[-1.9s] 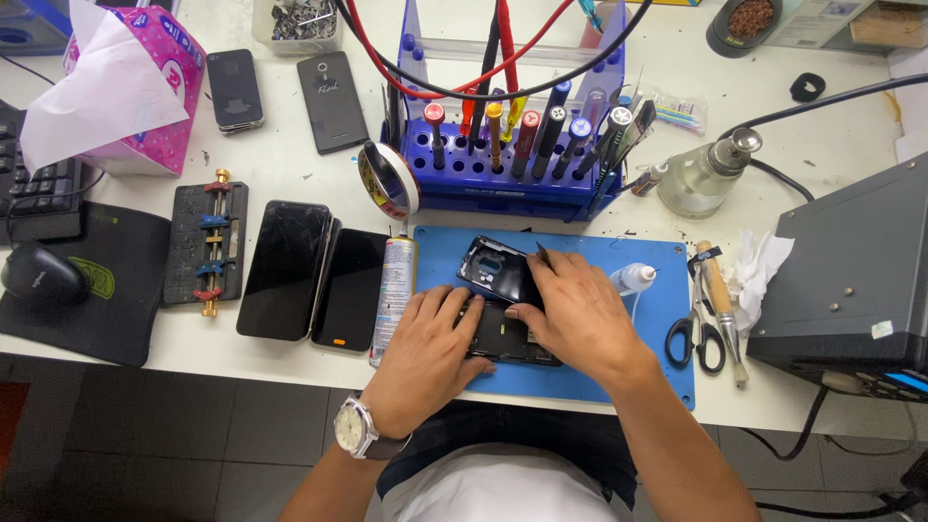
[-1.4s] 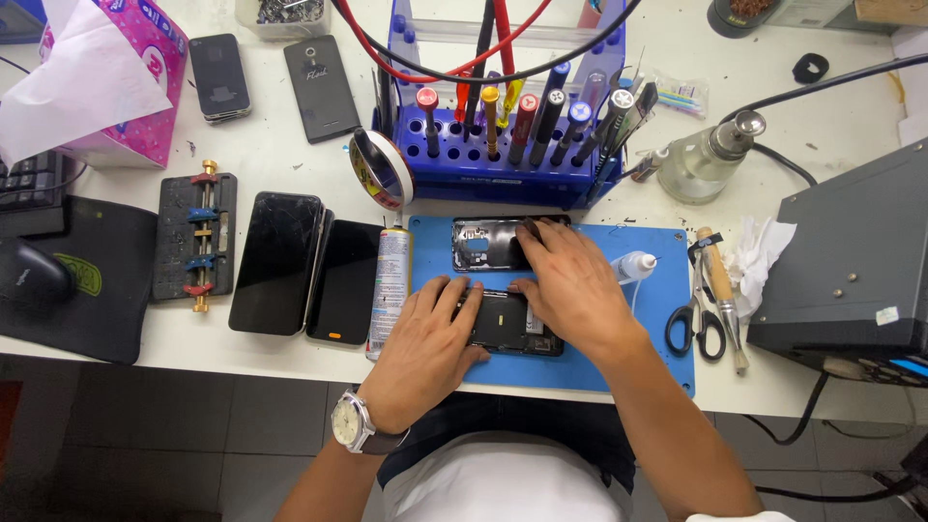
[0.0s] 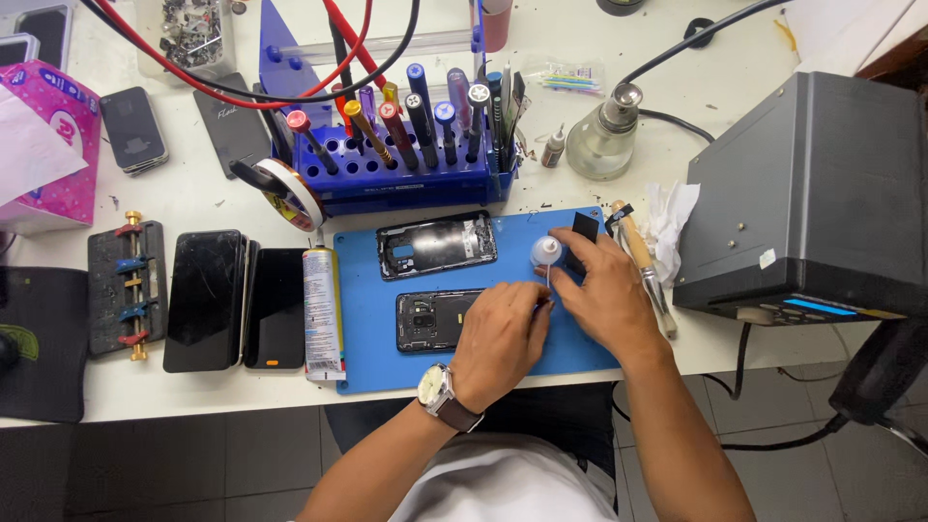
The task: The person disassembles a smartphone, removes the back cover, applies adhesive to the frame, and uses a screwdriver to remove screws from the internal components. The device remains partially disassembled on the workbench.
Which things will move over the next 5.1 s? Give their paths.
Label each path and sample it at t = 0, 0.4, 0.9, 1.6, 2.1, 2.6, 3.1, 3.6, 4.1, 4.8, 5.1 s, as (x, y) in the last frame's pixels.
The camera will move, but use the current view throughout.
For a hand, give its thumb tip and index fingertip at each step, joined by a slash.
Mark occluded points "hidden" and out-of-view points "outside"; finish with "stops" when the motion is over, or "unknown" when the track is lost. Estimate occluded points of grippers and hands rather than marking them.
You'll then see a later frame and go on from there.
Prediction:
small translucent dropper bottle: (545, 255) (552, 246) (526, 268) (512, 277) (510, 284) (540, 255) (567, 220) (552, 231) stops
thin black pry card: (584, 232) (599, 224) (567, 251) (554, 260) (544, 268) (581, 243) (609, 210) (582, 243) (553, 277) (539, 280) (539, 280)
left hand: (549, 311)/(546, 298) (529, 297)/(534, 291) (471, 263)/(482, 260) (466, 266)/(479, 267) (474, 270)/(479, 278) (498, 287)/(494, 254) (540, 322)/(528, 278) (550, 314)/(536, 266) (518, 318)/(505, 274) (489, 351)/(476, 307) (445, 314)/(434, 274)
right hand: (555, 272)/(553, 234) (539, 260)/(560, 237) (523, 286)/(528, 251) (514, 295)/(510, 258) (513, 298)/(510, 269) (529, 271)/(544, 238) (552, 232)/(577, 213) (593, 274)/(584, 238) (556, 296)/(579, 233) (491, 336)/(493, 305) (413, 250)/(419, 221)

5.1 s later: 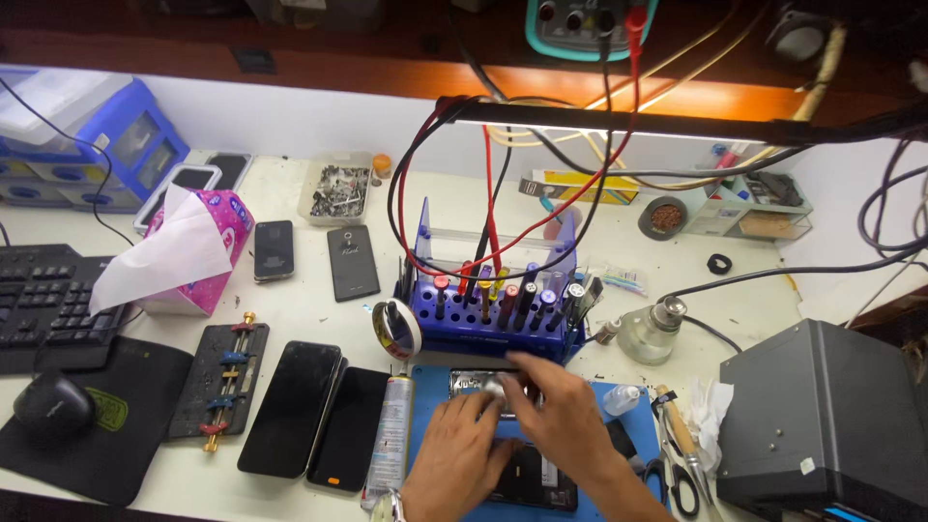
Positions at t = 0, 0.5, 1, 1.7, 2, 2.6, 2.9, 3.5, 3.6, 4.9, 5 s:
opened black smartphone body: (518, 474) (518, 474) (518, 474) (513, 454) (517, 454) (500, 455) stops
gold precision screwdriver: (486, 302) (478, 290) (557, 375) (579, 419) (619, 416) (617, 418) (620, 417) (598, 417) (597, 417) (575, 425) (573, 426)
left hand: (511, 445)/(505, 404) (487, 397)/(481, 381) (480, 432)/(484, 397) (503, 486)/(492, 414) (536, 500)/(525, 424) (534, 488)/(521, 427) (536, 458)/(528, 420) (541, 486)/(529, 431) (542, 489)/(530, 432) (527, 502)/(526, 429) (526, 503)/(527, 429)
right hand: (502, 381)/(507, 355) (471, 303)/(481, 289) (530, 380)/(533, 374) (551, 428)/(566, 390) (584, 423)/(652, 375) (585, 424)/(653, 383) (589, 422)/(658, 381) (567, 425)/(621, 381) (565, 426)/(618, 381) (562, 423)/(557, 391) (555, 425)/(548, 390)

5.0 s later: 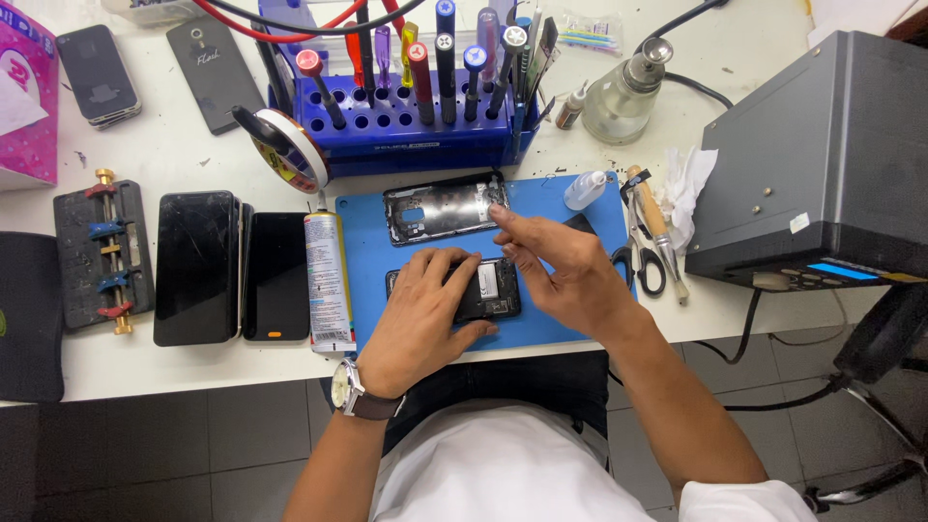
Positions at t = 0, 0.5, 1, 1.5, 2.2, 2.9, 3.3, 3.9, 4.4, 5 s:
left hand: (487, 331)/(480, 259) (498, 294)/(497, 252) (516, 260)/(516, 240) (515, 263)/(504, 252) (504, 295)/(496, 251) (508, 295)/(493, 254) stops
right hand: (503, 248)/(486, 208) (510, 245)/(489, 208) (510, 237)/(502, 198) (514, 237)/(497, 204) (510, 235)/(503, 192) (500, 243)/(494, 197) (507, 243)/(502, 198) (508, 245)/(506, 201) (504, 249)/(515, 206) (499, 250)/(507, 217)

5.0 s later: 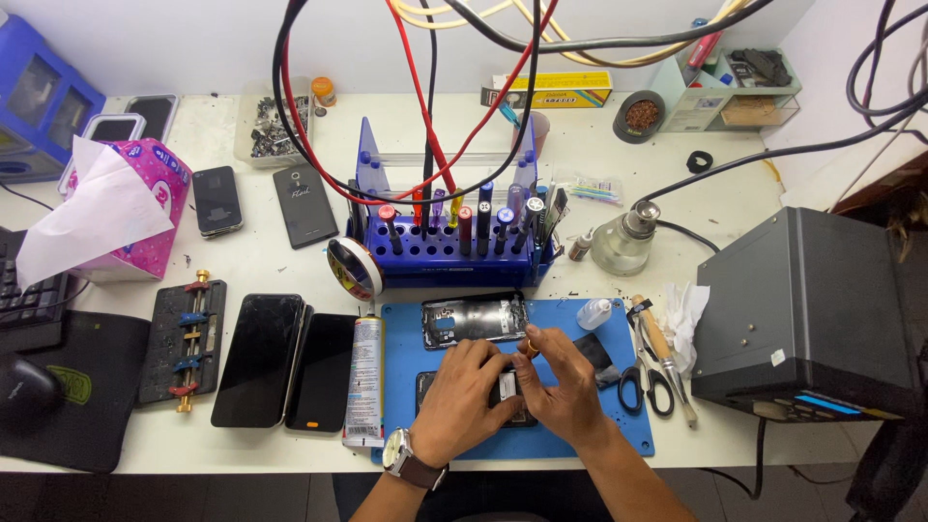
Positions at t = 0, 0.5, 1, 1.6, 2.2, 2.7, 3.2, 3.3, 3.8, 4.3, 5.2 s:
gold precision screwdriver: (529, 349) (533, 346) (530, 347) (540, 346) (536, 337) (537, 341) (535, 346) (535, 342) (539, 343) (540, 343) (555, 339)
left hand: (522, 398)/(513, 365) (525, 399)/(513, 362) (521, 397)/(513, 361) (523, 401)/(514, 361) (525, 398)/(515, 358) (525, 398)/(515, 360) (521, 399)/(513, 364) (520, 396)/(513, 363) (523, 397)/(515, 364) (522, 398)/(514, 361) (524, 365)/(525, 363)
right hand: (518, 357)/(526, 329) (523, 357)/(539, 325) (522, 355)/(534, 326) (533, 352)/(547, 318) (529, 350)/(538, 316) (529, 351)/(540, 318) (530, 349)/(537, 322) (529, 351)/(537, 321) (532, 350)/(538, 316) (533, 349)/(542, 315) (557, 338)/(578, 304)

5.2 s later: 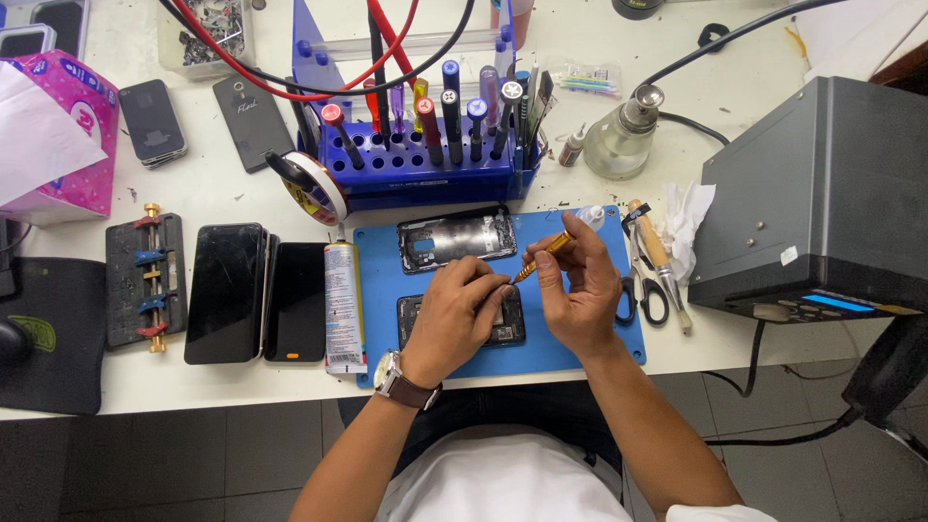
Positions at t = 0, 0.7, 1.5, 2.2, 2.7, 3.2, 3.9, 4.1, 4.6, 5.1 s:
gold precision screwdriver: (541, 257) (550, 270) (577, 274) (570, 276) (542, 287) (512, 315) (509, 305) stops
left hand: (508, 286)/(509, 284) (514, 336)/(503, 281) (505, 334)/(501, 259) (504, 334)/(500, 255) (501, 330)/(497, 274) (496, 332)/(494, 275) (509, 337)/(502, 284) (507, 333)/(502, 282) stops
right hand: (542, 255)/(565, 216) (550, 267)/(567, 230) (586, 266)/(618, 231) (575, 270)/(601, 235) (538, 288)/(553, 253) (507, 315)/(504, 301) (514, 314)/(498, 288) (510, 311)/(502, 289) (508, 312)/(500, 290) (517, 309)/(506, 286)

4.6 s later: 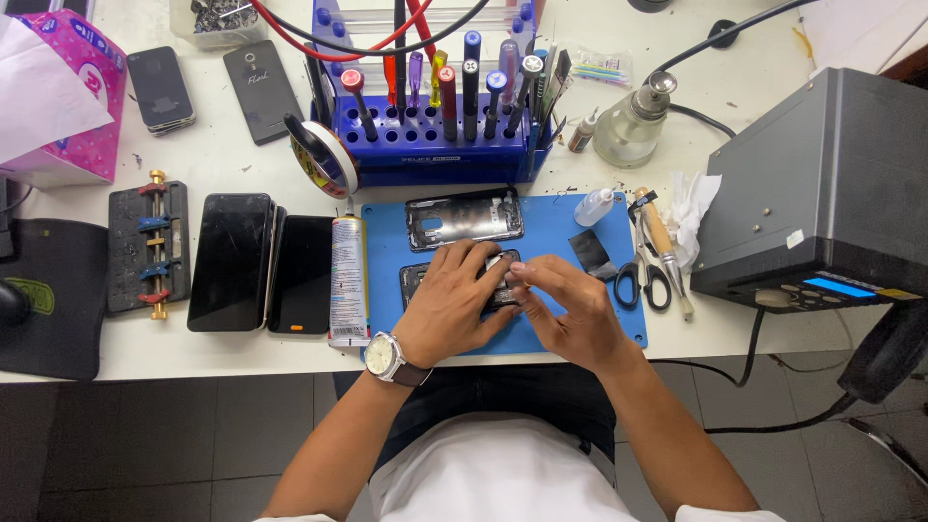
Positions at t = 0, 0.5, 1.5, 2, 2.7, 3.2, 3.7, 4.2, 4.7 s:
gold precision screwdriver: (516, 281) (522, 279) (517, 277) (518, 278) (520, 281) (524, 275) (519, 274) (510, 275) (536, 265)
left hand: (512, 310)/(508, 263) (511, 309)/(508, 261) (510, 310)/(507, 265) (513, 307)/(508, 265) (510, 311)/(508, 262) (510, 311)/(509, 261) (504, 314)/(508, 259) (481, 316)/(499, 265) (493, 304)/(500, 273)
right hand: (515, 288)/(508, 265) (523, 286)/(514, 261) (517, 287)/(505, 257) (522, 283)/(508, 256) (519, 285)/(515, 255) (525, 283)/(514, 252) (519, 283)/(508, 250) (513, 288)/(502, 251) (529, 272)/(539, 231)

